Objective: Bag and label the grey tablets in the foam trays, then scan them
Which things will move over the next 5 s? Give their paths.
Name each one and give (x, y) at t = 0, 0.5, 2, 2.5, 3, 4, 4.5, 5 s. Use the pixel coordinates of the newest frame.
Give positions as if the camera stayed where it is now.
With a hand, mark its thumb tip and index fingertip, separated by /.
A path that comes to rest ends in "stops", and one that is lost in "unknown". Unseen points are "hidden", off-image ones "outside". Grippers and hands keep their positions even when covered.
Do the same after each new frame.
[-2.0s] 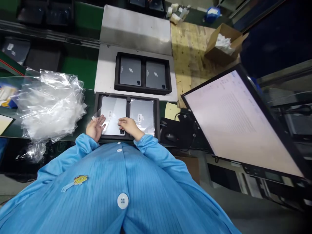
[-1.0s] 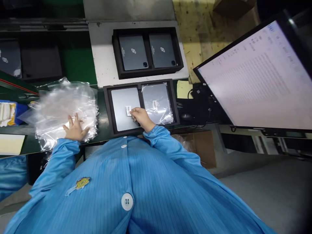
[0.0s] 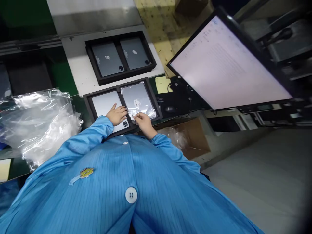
clear plastic bag: (138, 101) (138, 101) (131, 100) (46, 98) hidden hidden hidden hidden
small white barcode label: (133, 116) (113, 110) hidden hidden hidden hidden hidden hidden
small white barcode label: (137, 104) (137, 104) (137, 103) (136, 103) (138, 103) (152, 103) hidden hidden
left hand: (126, 118)/(128, 116) (111, 111)/(110, 111) (129, 109)/(124, 112) (56, 109)/(62, 103) unknown
right hand: (132, 115)/(135, 119) (114, 115)/(114, 113) (135, 103)/(138, 107) (137, 104)/(138, 105) (139, 103)/(140, 105) (152, 103)/(152, 105) (158, 104)/(157, 103) (161, 107)/(156, 101)

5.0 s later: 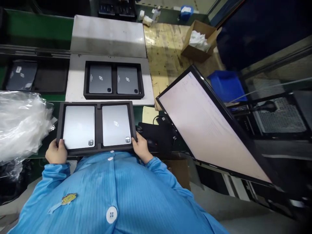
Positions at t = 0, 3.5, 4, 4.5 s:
black foam tray: (98, 127) hidden hidden (115, 81)
grey tablet: (79, 127) hidden hidden (100, 81)
grey tablet: (117, 125) hidden hidden (129, 81)
black foam tray with one bagged tablet: (37, 76) outside outside hidden
black foam tray with two bagged tablets: hidden (52, 208) (52, 208) (53, 179)
left hand: (63, 138)/(61, 138) outside unknown

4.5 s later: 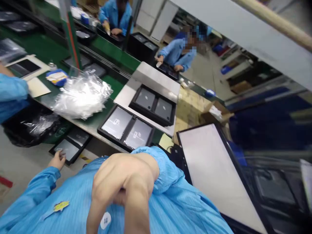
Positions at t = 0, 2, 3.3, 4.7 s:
black foam tray: (127, 129) (128, 130) (133, 127) (130, 124)
grey tablet: (117, 122) (119, 123) (125, 119) (121, 119)
grey tablet: (138, 135) (141, 132) (148, 132) (142, 128)
clear plastic bag: (117, 122) (119, 123) (125, 119) (121, 119)
clear plastic bag: (138, 135) (141, 132) (148, 132) (142, 128)
small white barcode label: (117, 122) (116, 123) (125, 118) (120, 119)
small white barcode label: (136, 135) (138, 132) (148, 133) (142, 130)
black barcode scanner: hidden (157, 147) (157, 147) (126, 123)
black foam tray with two bagged tablets: (71, 144) (104, 64) hidden hidden
left hand: (68, 153)/(67, 150) (103, 62)/(104, 62) (130, 140)/(123, 148) (110, 117)/(108, 116)
right hand: (95, 214)/(75, 210) (145, 139)/(150, 140) (153, 146)/(154, 144) (125, 122)/(127, 123)

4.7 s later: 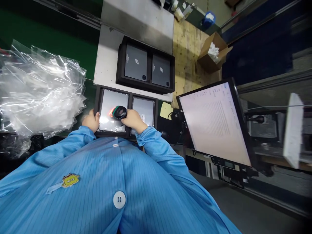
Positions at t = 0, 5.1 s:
small white barcode label: (112, 112) (118, 114)
black barcode scanner: (120, 113) (160, 121)

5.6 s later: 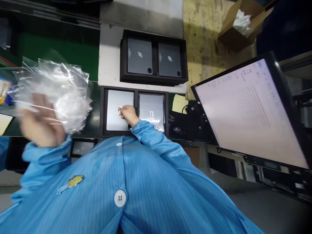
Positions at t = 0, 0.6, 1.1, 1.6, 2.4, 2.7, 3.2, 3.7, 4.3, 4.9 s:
grey tablet: (120, 110) (120, 110) (117, 108) (121, 102) (132, 109) stops
clear plastic bag: (151, 112) (151, 112) (151, 112) (151, 112) (151, 112) (151, 109) (114, 104) (65, 97) hidden hidden
small white barcode label: (119, 111) (121, 111) (142, 115) hidden hidden hidden hidden hidden hidden hidden
small white barcode label: (152, 115) (152, 115) (152, 115) (152, 115) (152, 115) (152, 115) (151, 113) (152, 113) (174, 121) (174, 118)
right hand: (117, 108)/(121, 112) (118, 108)/(123, 111) (139, 112)/(141, 115) (126, 107)/(128, 103) (174, 129)/(171, 129) (159, 121)/(158, 121) (151, 114)/(153, 117) (151, 113)/(155, 116) (172, 119)/(175, 125) (173, 116)/(173, 122)

